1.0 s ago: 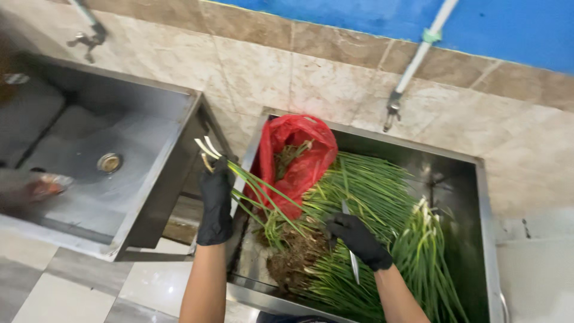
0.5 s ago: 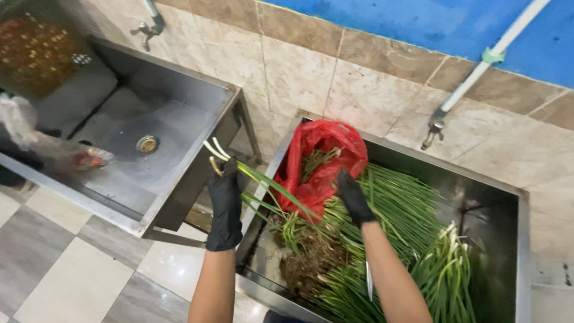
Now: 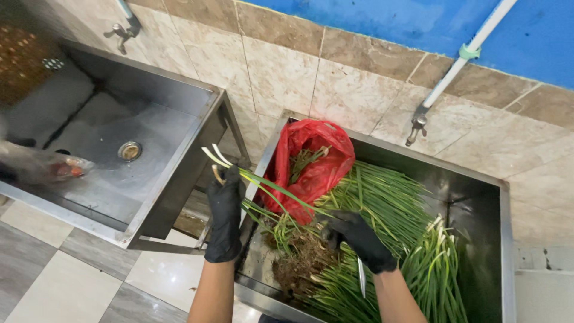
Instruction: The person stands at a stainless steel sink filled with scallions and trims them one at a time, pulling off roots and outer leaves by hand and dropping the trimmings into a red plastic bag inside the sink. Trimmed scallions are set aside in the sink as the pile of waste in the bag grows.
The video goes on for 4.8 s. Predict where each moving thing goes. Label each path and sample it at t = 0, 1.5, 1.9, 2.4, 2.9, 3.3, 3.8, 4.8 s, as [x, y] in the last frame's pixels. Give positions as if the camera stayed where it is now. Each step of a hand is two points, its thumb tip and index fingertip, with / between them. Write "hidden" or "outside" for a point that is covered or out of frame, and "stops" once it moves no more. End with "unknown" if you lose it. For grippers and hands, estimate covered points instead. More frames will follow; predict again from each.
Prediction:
pair of trimmed scallions: [249, 176] [275, 191] [280, 198] hidden hidden hidden hidden hidden
single scallion: [246, 203] [259, 202] [262, 205] [305, 236] [333, 217] [335, 207] [332, 196] [322, 205]
left hand: [234, 170]/[237, 178] [264, 182]/[269, 178] [269, 184]/[274, 181] [305, 195]/[324, 194] [328, 197]/[337, 195] [330, 193]/[344, 190] [328, 194]/[336, 187] [324, 196]/[331, 198]
right hand: [330, 220]/[322, 221] [288, 182]/[285, 182] [324, 172]/[327, 168] [391, 251]/[397, 243] [337, 242]/[340, 228] [342, 221]/[335, 219] [338, 217]/[349, 205] [343, 197]/[337, 201]

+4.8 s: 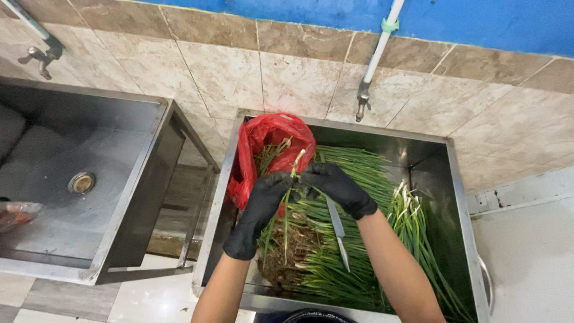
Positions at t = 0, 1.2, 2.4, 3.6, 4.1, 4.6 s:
single scallion: [289, 190] [275, 175] [230, 190] [263, 196] [267, 201] [263, 190]
left hand: [289, 181]/[296, 182] [268, 172]/[273, 164] [218, 181]/[222, 173] [259, 186]/[265, 187] [266, 187]/[272, 190] [261, 191]/[259, 183]
right hand: [306, 178]/[302, 183] [309, 226]/[304, 225] [275, 174]/[269, 173] [275, 147]/[273, 146] [278, 170]/[274, 177] [270, 176]/[270, 177]

